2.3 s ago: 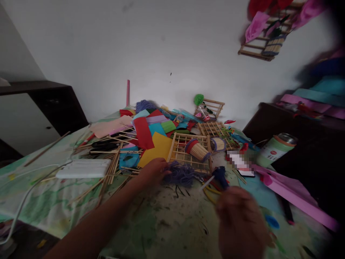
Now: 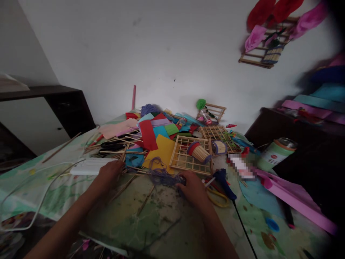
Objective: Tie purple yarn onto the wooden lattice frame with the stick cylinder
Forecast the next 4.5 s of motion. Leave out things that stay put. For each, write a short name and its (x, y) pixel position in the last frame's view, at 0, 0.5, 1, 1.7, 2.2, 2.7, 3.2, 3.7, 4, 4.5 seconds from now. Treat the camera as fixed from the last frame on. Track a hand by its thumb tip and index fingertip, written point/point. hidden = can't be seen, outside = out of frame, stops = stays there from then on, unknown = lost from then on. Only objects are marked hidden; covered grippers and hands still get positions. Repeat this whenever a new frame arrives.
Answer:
tangled purple yarn: (166, 178) (170, 177) (174, 177) (171, 171) (171, 162) (178, 164) (182, 167) (178, 172) (159, 168) (156, 167)
left hand: (121, 170)/(126, 166) (116, 163)/(120, 162) (122, 155)/(124, 153) (175, 172)/(174, 172) (175, 171)/(172, 168) unknown
right hand: (178, 183)/(178, 177) (186, 172)/(184, 172) (181, 167)/(180, 166) (178, 139)/(175, 134) (173, 173)/(174, 169) (200, 166)/(196, 170) (244, 169)/(242, 173) (223, 160)/(223, 160) (171, 177)/(170, 180) (160, 171)/(159, 174)

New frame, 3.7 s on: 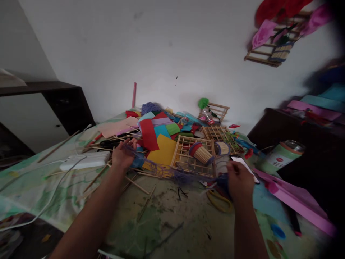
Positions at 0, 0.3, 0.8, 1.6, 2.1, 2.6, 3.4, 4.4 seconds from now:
tangled purple yarn: (181, 175) (160, 171) (156, 169) (184, 190) (181, 181) (179, 181) (185, 179) (186, 180)
left hand: (122, 142)/(129, 139) (128, 141)/(134, 139) (131, 141)/(138, 141) (200, 180)/(199, 178) (168, 177)/(169, 178) (173, 168)/(172, 169) (138, 143)/(139, 144) (174, 164)/(170, 170)
right hand: (228, 164)/(228, 163) (172, 180)/(171, 183) (161, 173)/(160, 176) (203, 135)/(206, 145) (180, 148)/(178, 143) (176, 166)/(173, 167) (263, 152)/(268, 147) (319, 180)/(342, 193)

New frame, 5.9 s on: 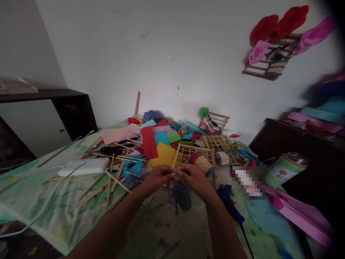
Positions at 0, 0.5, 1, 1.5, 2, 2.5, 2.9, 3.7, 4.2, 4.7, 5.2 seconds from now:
tangled purple yarn: (181, 194) (181, 192) (182, 190) (181, 192) (180, 192) (181, 187) (183, 168) (173, 173) (169, 177) (157, 170) (159, 175)
left hand: (177, 174)/(176, 178) (168, 162)/(166, 167) (158, 157)/(154, 152) (180, 177)/(178, 178) (176, 171)/(173, 173) (169, 163)/(166, 165) (134, 154)/(132, 153) (171, 167)/(171, 157) (168, 168)/(169, 167) (148, 155)/(149, 154) (119, 153)/(121, 148)
right hand: (179, 173)/(178, 177) (184, 171)/(185, 177) (198, 161)/(199, 166) (181, 168)/(180, 169) (174, 170)/(176, 173) (187, 162)/(187, 165) (213, 158)/(215, 161) (179, 166)/(175, 159) (192, 160)/(190, 163) (234, 156)/(235, 157) (217, 160)/(220, 154)

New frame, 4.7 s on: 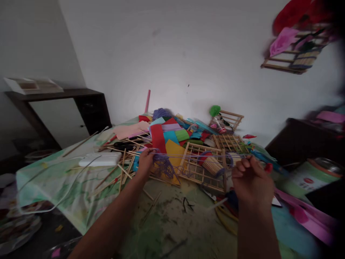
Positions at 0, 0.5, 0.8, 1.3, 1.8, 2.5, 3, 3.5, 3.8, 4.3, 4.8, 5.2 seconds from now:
tangled purple yarn: (166, 167) (167, 172) (177, 176) (180, 175) (180, 175) (177, 174) (178, 171) (178, 169) (180, 169) (173, 165) (178, 169) (171, 168)
left hand: (157, 152)/(158, 151) (131, 148)/(132, 144) (201, 162)/(203, 156) (208, 162)/(209, 165) (207, 161)/(206, 165) (180, 146)/(181, 147) (203, 161)/(197, 166) (201, 157)/(196, 161) (199, 155)/(193, 159) (189, 152)/(184, 155) (195, 163)/(194, 164) (183, 160)/(181, 163)
right hand: (250, 158)/(250, 159) (230, 160)/(233, 155) (211, 161)/(204, 158) (212, 171)/(212, 165) (218, 161)/(216, 168) (261, 158)/(259, 160) unknown

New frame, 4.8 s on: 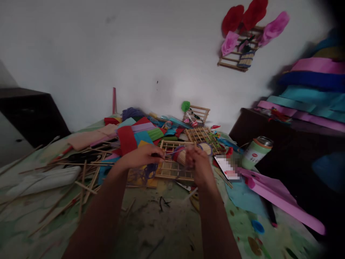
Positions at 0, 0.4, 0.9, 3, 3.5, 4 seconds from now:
tangled purple yarn: (146, 171) (139, 172) (149, 171) (156, 184) (163, 185) (166, 188)
left hand: (163, 161)/(164, 162) (153, 160)/(152, 164) (166, 154)/(164, 160) unknown
right hand: (186, 148)/(189, 154) (254, 162)/(260, 164) (168, 154)/(169, 157) (223, 148)/(223, 150) (220, 147)/(221, 150) (205, 144)/(205, 149)

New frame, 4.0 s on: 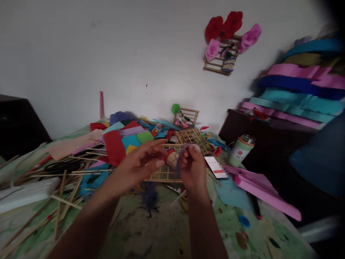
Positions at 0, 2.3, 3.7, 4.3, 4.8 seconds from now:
tangled purple yarn: (151, 193) (141, 171) (143, 176) (161, 164) (143, 159)
left hand: (159, 163)/(163, 143) (154, 163)/(158, 159) (155, 159)/(154, 162) (161, 156)/(163, 153) (137, 145)/(139, 145)
right hand: (189, 146)/(190, 150) (157, 160)/(160, 161) (196, 145)/(196, 145) (164, 155)/(165, 155) (180, 146)/(180, 151)

